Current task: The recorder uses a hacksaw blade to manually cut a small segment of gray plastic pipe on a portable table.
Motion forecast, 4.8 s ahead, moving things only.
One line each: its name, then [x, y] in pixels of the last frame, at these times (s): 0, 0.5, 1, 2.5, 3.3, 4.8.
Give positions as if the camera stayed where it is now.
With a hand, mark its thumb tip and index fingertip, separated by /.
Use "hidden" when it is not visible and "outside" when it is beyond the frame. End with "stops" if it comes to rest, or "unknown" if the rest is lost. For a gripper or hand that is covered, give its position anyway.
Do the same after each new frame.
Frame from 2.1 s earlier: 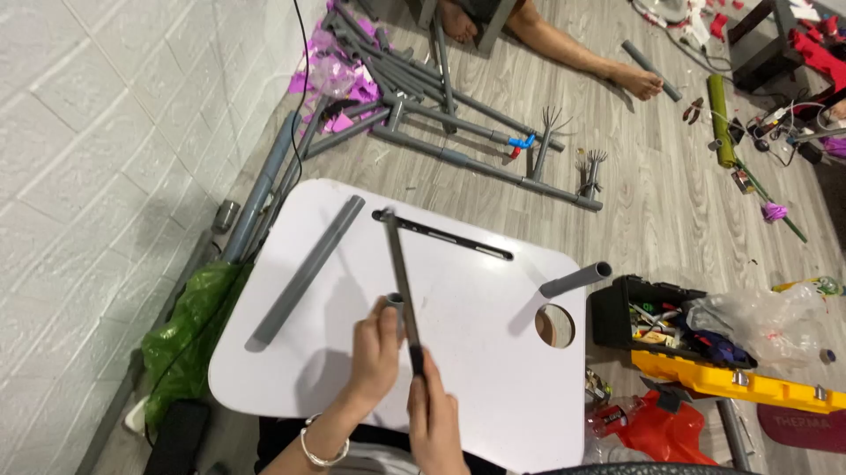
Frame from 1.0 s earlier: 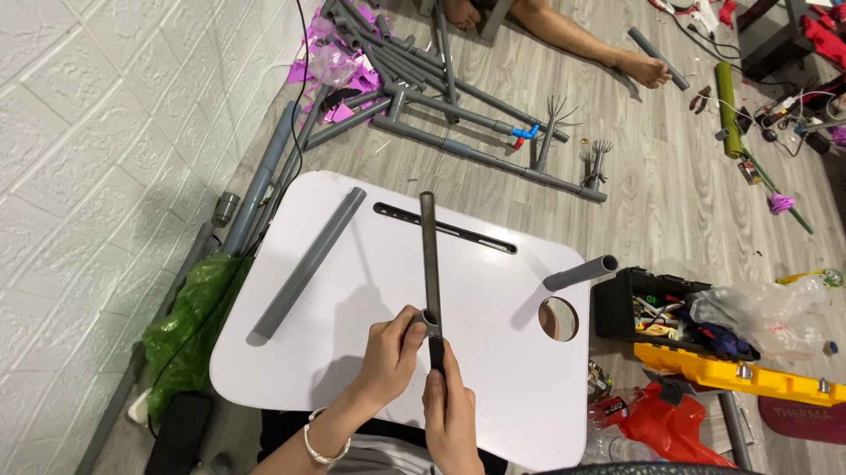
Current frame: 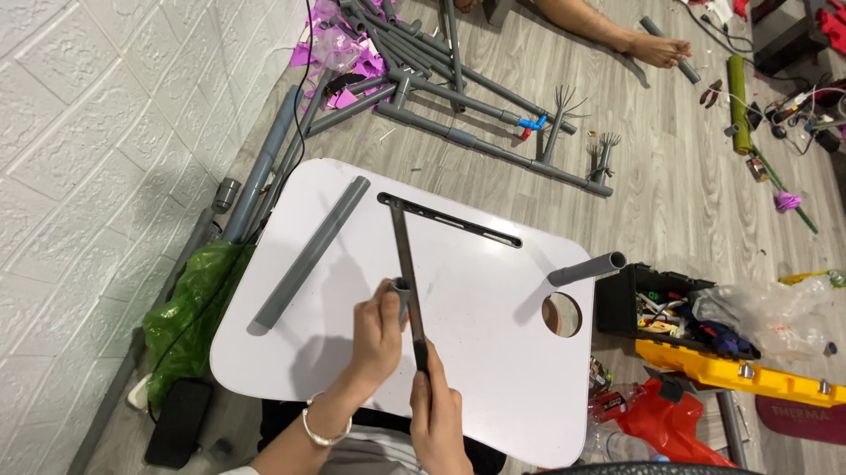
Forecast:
hacksaw blade with black handle: [412, 305] [424, 299] [427, 322] [414, 311] [401, 327] [429, 318]
short gray plastic pipe segment: [398, 292] [408, 299] [404, 309] [398, 298] [380, 305] [404, 304]
left hand: [394, 293]/[409, 315] [408, 301]/[423, 319] [390, 313]/[418, 313] [386, 282]/[416, 297] [360, 282]/[377, 318] [383, 276]/[412, 288]
right hand: [420, 379]/[427, 341] [430, 372]/[438, 336] [435, 388]/[440, 348] [431, 374]/[426, 344] [417, 378]/[411, 390] [437, 377]/[431, 397]

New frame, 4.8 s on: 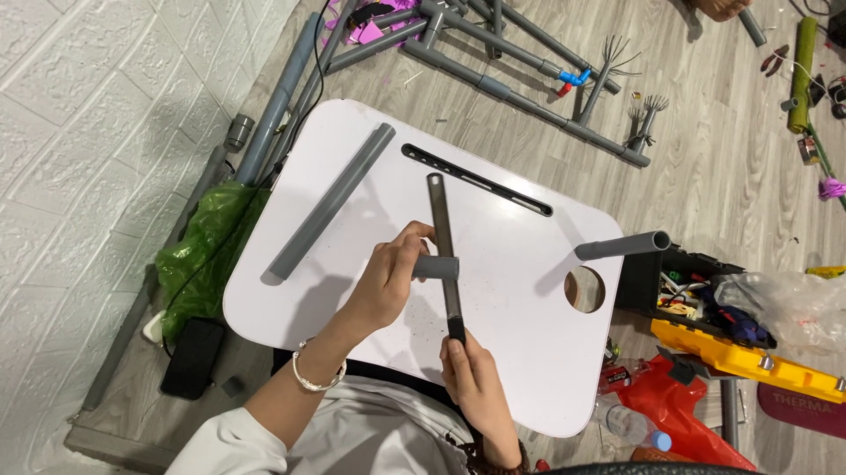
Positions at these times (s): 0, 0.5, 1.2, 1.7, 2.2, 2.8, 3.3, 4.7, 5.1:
hacksaw blade with black handle: [449, 282] [453, 276] [443, 276] [439, 270] [455, 259] [460, 255] [459, 261] [528, 328] [524, 325]
short gray plastic pipe segment: [430, 267] [434, 261] [432, 249] [430, 251] [444, 263] [447, 267] [446, 273] [467, 323] [456, 326]
left hand: [412, 235]/[438, 250] [445, 267]/[439, 266] [433, 257]/[435, 270] [431, 255]/[439, 271] [448, 264]/[444, 270] [450, 271]/[455, 284] [450, 278]/[446, 291] [461, 321]/[475, 311] [443, 308]/[449, 316]
right hand: [452, 341]/[444, 359] [443, 338]/[431, 356] [426, 332]/[415, 341] [424, 326]/[414, 336] [437, 317]/[425, 332] [441, 314]/[422, 321] [444, 315]/[430, 330] [470, 347]/[456, 335] [464, 353]/[453, 350]

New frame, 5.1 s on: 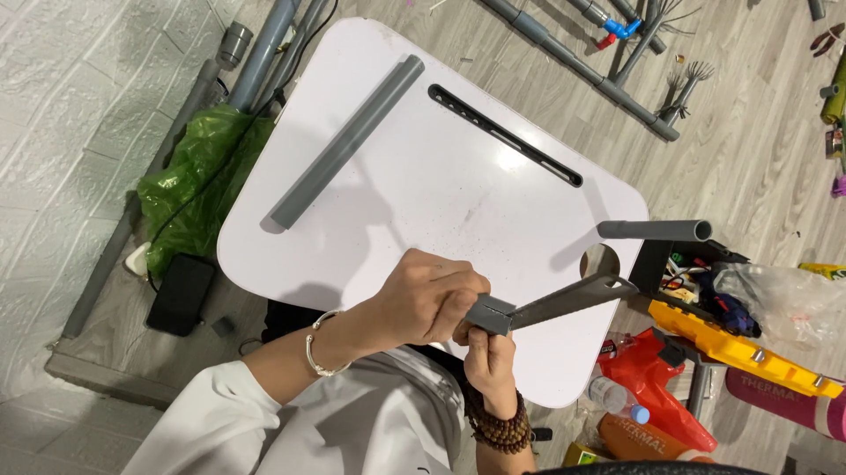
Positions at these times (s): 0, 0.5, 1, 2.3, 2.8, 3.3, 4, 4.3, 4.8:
hacksaw blade with black handle: [542, 310] [474, 290] [481, 249] [470, 277] [487, 276] [494, 259] [446, 261] [443, 264] [486, 248]
short gray plastic pipe segment: [484, 311] [463, 297] [475, 259] [469, 289] [479, 280] [475, 286] [443, 248] [441, 228] [476, 271]
left hand: [475, 292]/[474, 297] [458, 257]/[451, 282] [468, 227]/[474, 256] [453, 244]/[466, 277] [465, 231]/[471, 268] [466, 241]/[468, 275] [418, 213]/[440, 250] [415, 192]/[431, 235] [465, 227]/[467, 260]
right hand: [476, 331]/[463, 325] [457, 335]/[453, 348] [458, 307]/[448, 322] [455, 323]/[440, 329] [458, 330]/[440, 346] [464, 324]/[448, 343] [431, 323]/[415, 341] [431, 322]/[423, 346] [461, 312]/[449, 333]

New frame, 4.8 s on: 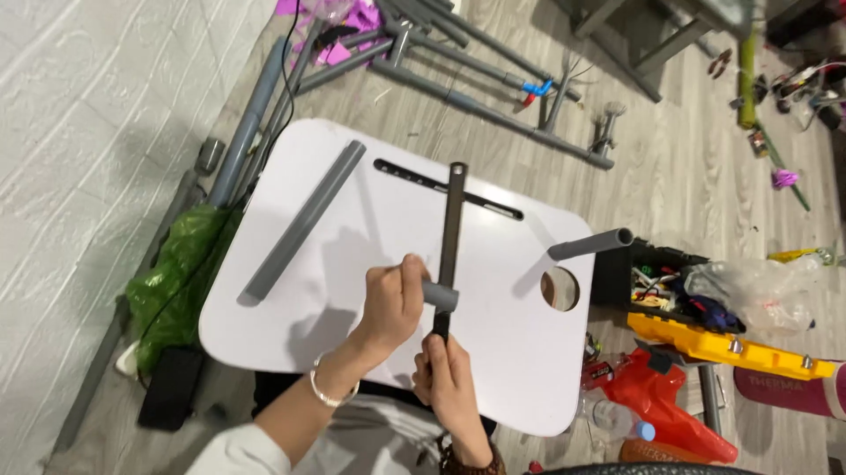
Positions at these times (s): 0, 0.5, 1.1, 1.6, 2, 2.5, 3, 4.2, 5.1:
hacksaw blade with black handle: [447, 274] [463, 277] [434, 265] [441, 259] [444, 270] [447, 261] [442, 250] [470, 248] [465, 246]
short gray plastic pipe segment: [434, 294] [443, 304] [425, 290] [427, 286] [430, 293] [430, 286] [428, 275] [437, 263] [437, 266]
left hand: [413, 257]/[426, 287] [424, 270]/[434, 297] [408, 258]/[418, 289] [410, 259]/[421, 287] [411, 258]/[428, 287] [414, 258]/[434, 279] [430, 272]/[425, 276] [434, 286]/[433, 251] [435, 291]/[433, 259]
right hand: [435, 337]/[428, 359] [442, 343]/[435, 365] [426, 328]/[418, 351] [431, 319]/[425, 345] [430, 332]/[427, 354] [429, 325]/[423, 348] [433, 316]/[425, 340] [445, 312]/[428, 300] [438, 314]/[429, 317]

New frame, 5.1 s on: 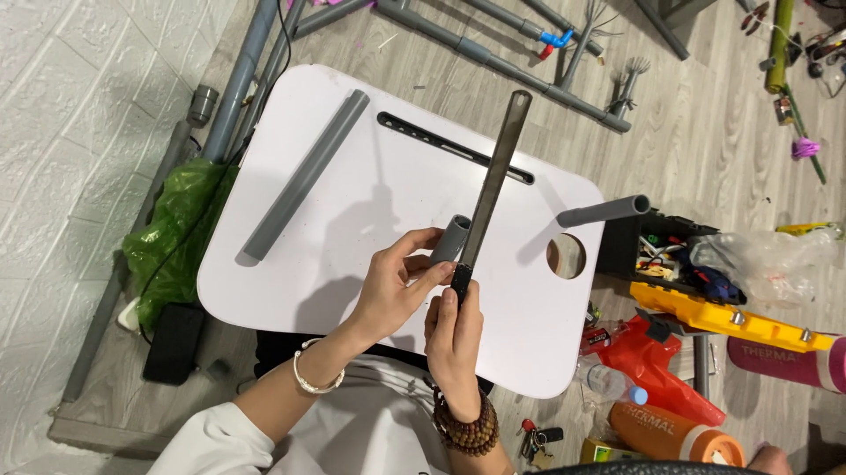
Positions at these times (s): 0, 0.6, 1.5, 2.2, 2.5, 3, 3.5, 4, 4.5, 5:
hacksaw blade with black handle: [478, 222] [452, 223] [431, 233] [419, 252] [420, 237] [429, 232] [521, 231] [505, 246] [497, 248] [497, 248]
short gray plastic pipe segment: [449, 241] [441, 258] [427, 255] [417, 262] [421, 259] [424, 243] [418, 209] [446, 260] [467, 297] [480, 308]
left hand: [447, 267]/[445, 233] [443, 278]/[445, 244] [405, 239]/[422, 272] [396, 237]/[411, 271] [404, 236]/[413, 269] [407, 212]/[417, 251] [415, 211]/[419, 222] [451, 279]/[440, 247] [460, 345]/[477, 265] [465, 347]/[490, 278]
right hand: [449, 290]/[439, 292] [444, 311]/[435, 305] [427, 311]/[417, 322] [424, 321]/[418, 330] [419, 306]/[414, 329] [422, 302]/[418, 325] [515, 293]/[505, 299] [493, 293]/[513, 268] [454, 331]/[485, 264] [467, 339]/[489, 268]

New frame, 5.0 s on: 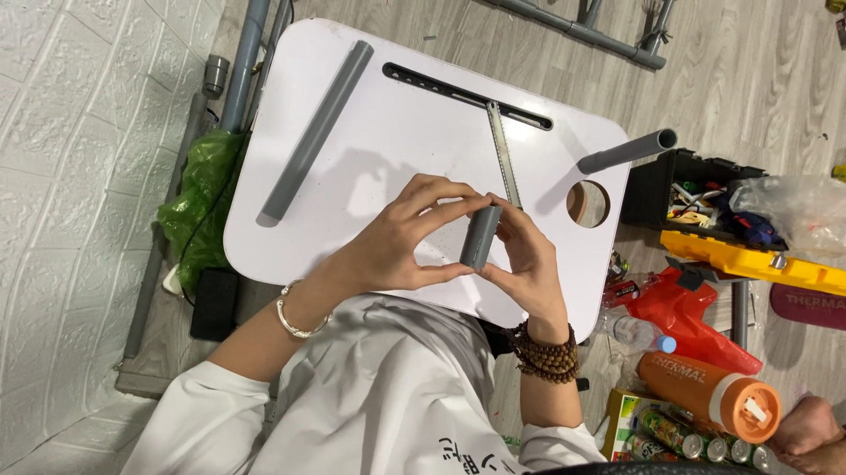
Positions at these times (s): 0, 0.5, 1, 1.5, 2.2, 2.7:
short gray plastic pipe segment: [480, 236] [476, 233] [468, 201] stops
left hand: [466, 275]/[485, 201] [456, 267]/[477, 205] [437, 234]/[460, 182] [441, 200]/[436, 145] [484, 307]/[497, 278] [395, 297]/[405, 234]
right hand: [469, 269]/[490, 198] [469, 266]/[491, 200] [456, 218]/[474, 174] [485, 228]/[514, 187] [673, 364]/[681, 272] [454, 334]/[426, 288]

